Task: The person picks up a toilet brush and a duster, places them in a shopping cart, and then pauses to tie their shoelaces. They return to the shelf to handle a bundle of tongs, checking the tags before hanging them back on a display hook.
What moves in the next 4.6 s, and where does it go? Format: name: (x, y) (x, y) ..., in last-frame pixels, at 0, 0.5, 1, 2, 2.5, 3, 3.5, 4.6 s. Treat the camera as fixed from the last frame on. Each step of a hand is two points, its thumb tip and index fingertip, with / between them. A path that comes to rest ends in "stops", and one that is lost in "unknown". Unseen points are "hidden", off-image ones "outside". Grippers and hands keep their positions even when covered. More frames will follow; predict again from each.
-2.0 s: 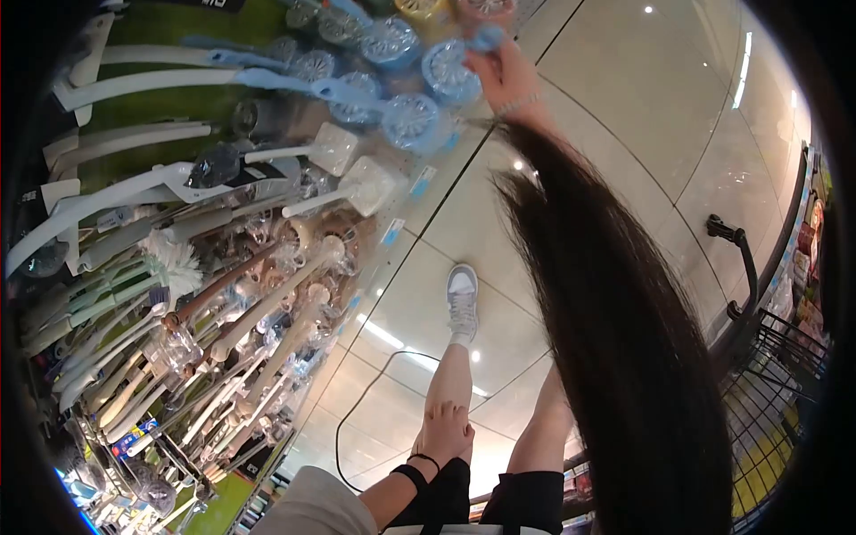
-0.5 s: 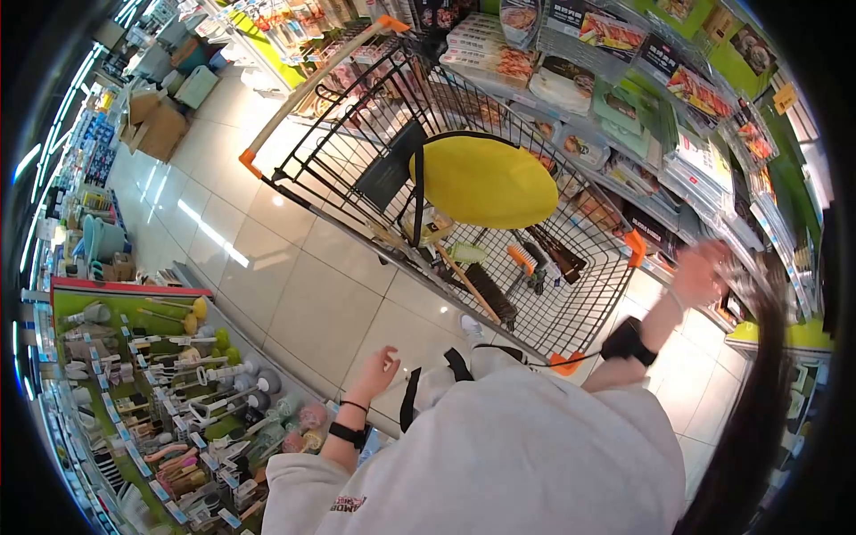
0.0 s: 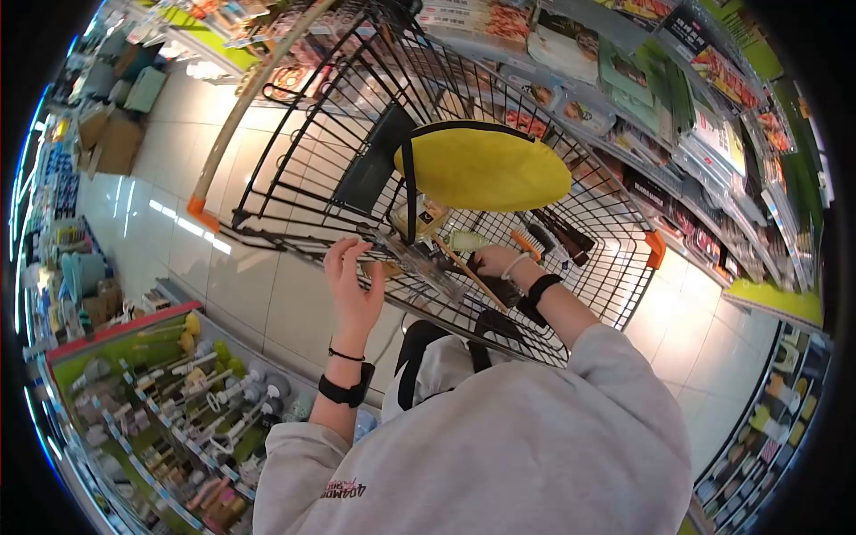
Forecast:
wooden-handled brush with dark bristles: (481, 285) (481, 268) (486, 272) (503, 276) (503, 276) (503, 276) hidden hidden
bundle of dark brown wooden sticks: (564, 234) (564, 234) (564, 234) (567, 239) (572, 257) (638, 312) (603, 457) (688, 494)
left hand: (374, 262)/(365, 243) (362, 260)/(373, 253) (364, 257)/(374, 254) (383, 247)/(380, 255) (376, 250)/(374, 259) (380, 262)/(382, 250) (554, 476)/(581, 459) (677, 509)/(674, 505)
right hand: (481, 271)/(481, 261) (444, 254)/(441, 238) (437, 246)/(440, 241) (541, 223)/(550, 209) (545, 229)/(546, 226) (624, 297)/(627, 292) (553, 474)/(560, 470) (654, 507)/(657, 503)

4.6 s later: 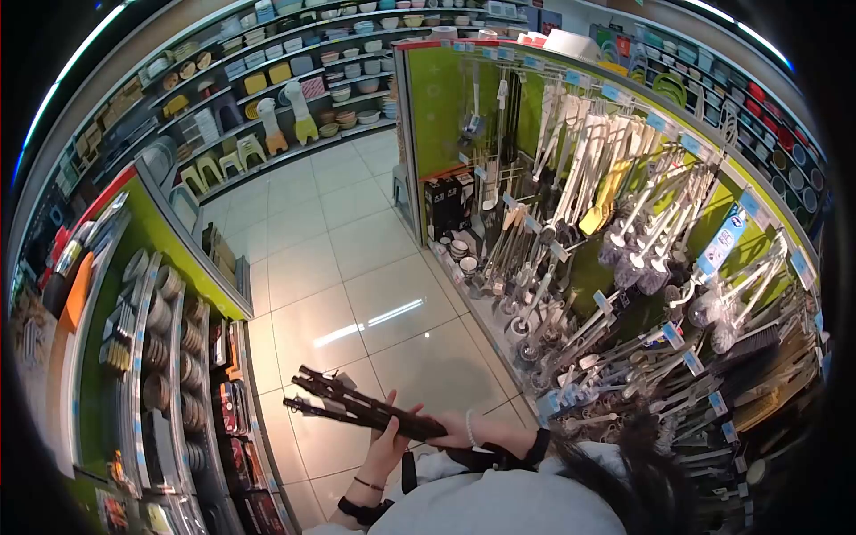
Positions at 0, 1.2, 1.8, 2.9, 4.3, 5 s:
bundle of dark brown wooden sticks: (364, 408) (340, 154) (400, 85) (409, 52) (411, 60) (410, 62)
dark brown wooden stick: hidden hidden hidden hidden (437, 100) (472, 88)
dark brown wooden stick: (514, 118) (474, 89) (480, 93) stops
left hand: (393, 417)/(398, 394) (323, 178)/(327, 180) (402, 129)/(402, 131) (428, 112)/(430, 115) (428, 117)/(437, 126) (430, 118)/(427, 124)
right hand: (430, 439)/(424, 429) (467, 124)/(464, 131) (473, 105)/(468, 109) (436, 103)/(441, 103) (440, 76)/(441, 79) (470, 56)/(472, 57)

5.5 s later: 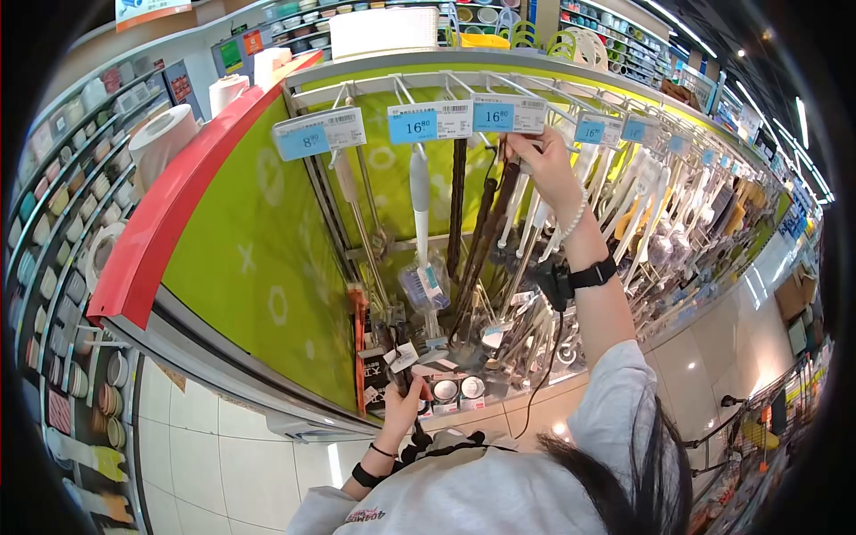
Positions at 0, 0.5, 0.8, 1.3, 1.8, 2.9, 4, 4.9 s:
bundle of dark brown wooden sticks: (403, 368) (404, 364) (404, 366) (405, 355) (437, 356) (440, 371) (448, 360) (448, 325)
dark brown wooden stick: (487, 241) (493, 237) (483, 236) (474, 206) stops
left hand: (418, 376)/(424, 390) (420, 371)/(426, 383) (420, 373)/(426, 386) (419, 365)/(424, 376) (443, 380)/(441, 388) (438, 395)/(436, 414) (455, 374)/(461, 370) (449, 351)/(456, 343)
right hand: (509, 135)/(500, 138) (496, 144)/(490, 142) (495, 130)/(492, 121) (488, 216)/(484, 197) (446, 294)/(429, 296) (469, 340)/(467, 334) (479, 304)/(480, 311) (493, 283)/(486, 273)

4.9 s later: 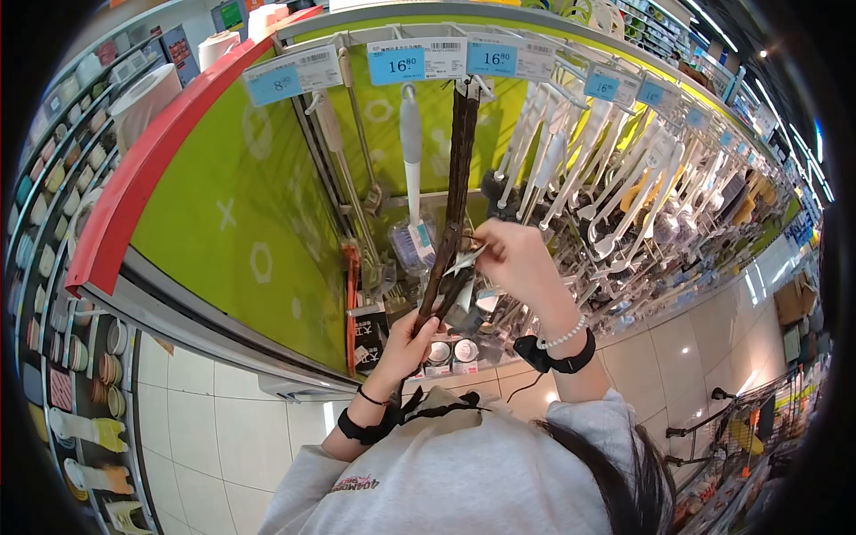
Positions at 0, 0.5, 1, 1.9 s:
bundle of dark brown wooden sticks: (439, 292) (440, 291) (482, 211) (456, 183)
left hand: (436, 321)/(444, 312) (449, 315)/(433, 272) (464, 250)/(433, 203) (405, 394)/(403, 375)
right hand: (486, 250)/(478, 238) (483, 221)/(478, 217) (503, 110)/(502, 107) (488, 83)/(498, 71)

